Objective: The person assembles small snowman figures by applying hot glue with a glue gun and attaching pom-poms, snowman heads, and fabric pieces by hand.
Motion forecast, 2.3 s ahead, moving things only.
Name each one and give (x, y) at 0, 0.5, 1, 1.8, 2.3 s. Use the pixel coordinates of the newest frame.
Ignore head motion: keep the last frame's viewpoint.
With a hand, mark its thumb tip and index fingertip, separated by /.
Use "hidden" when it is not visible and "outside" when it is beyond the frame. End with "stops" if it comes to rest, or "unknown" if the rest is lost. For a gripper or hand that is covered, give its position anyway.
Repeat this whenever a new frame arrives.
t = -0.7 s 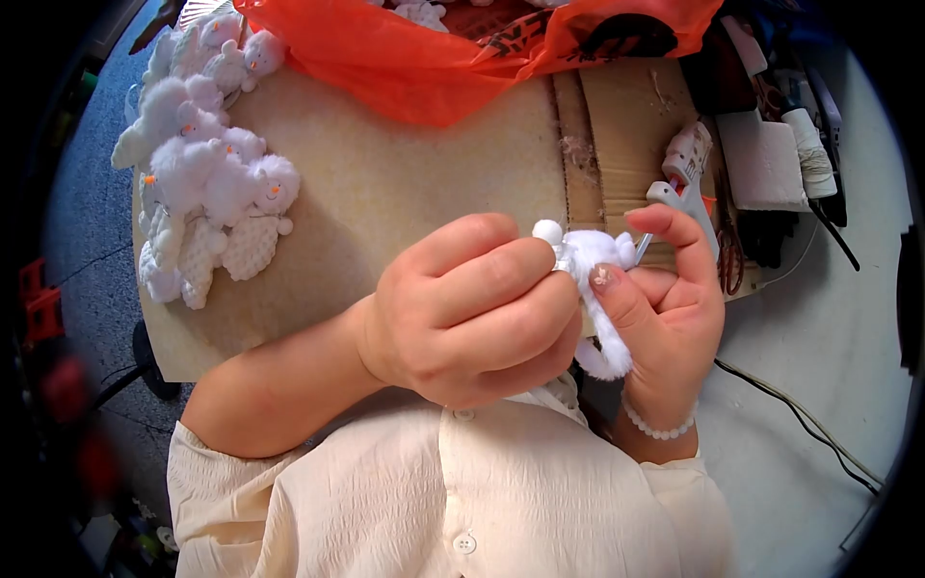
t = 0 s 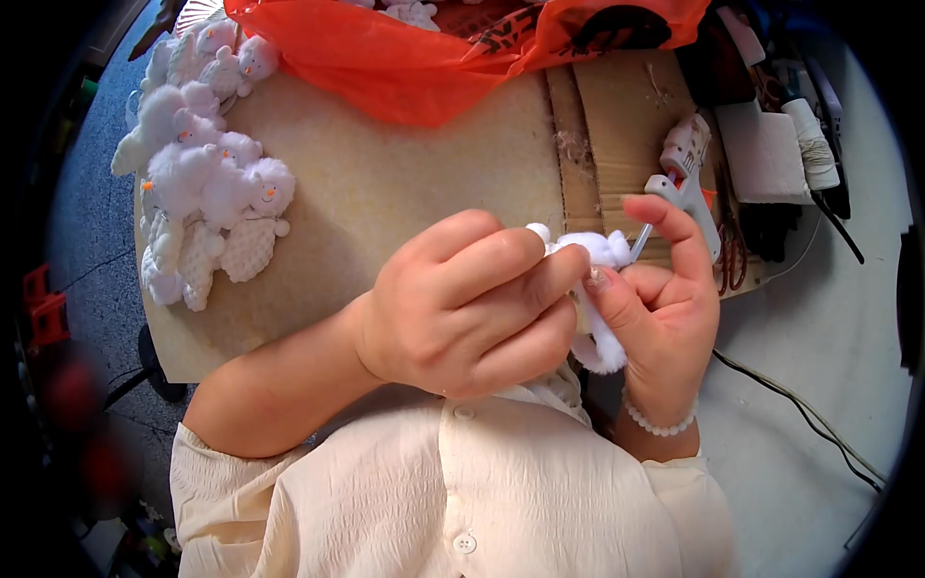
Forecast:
white plush snowman figure: (585, 263) (538, 217) (540, 210) (534, 190) (527, 187)
white hot glue gun: (684, 178) (684, 178) (685, 179) (663, 282) (672, 289)
left hand: (526, 309)/(531, 299) (502, 241)/(506, 213) (527, 234)/(509, 196) (509, 222)/(508, 199) (504, 215)/(498, 195)
right hand: (592, 275)/(624, 202) (709, 249)/(738, 171) (699, 227)/(714, 181) (641, 339)/(633, 283) (655, 344)/(650, 281)

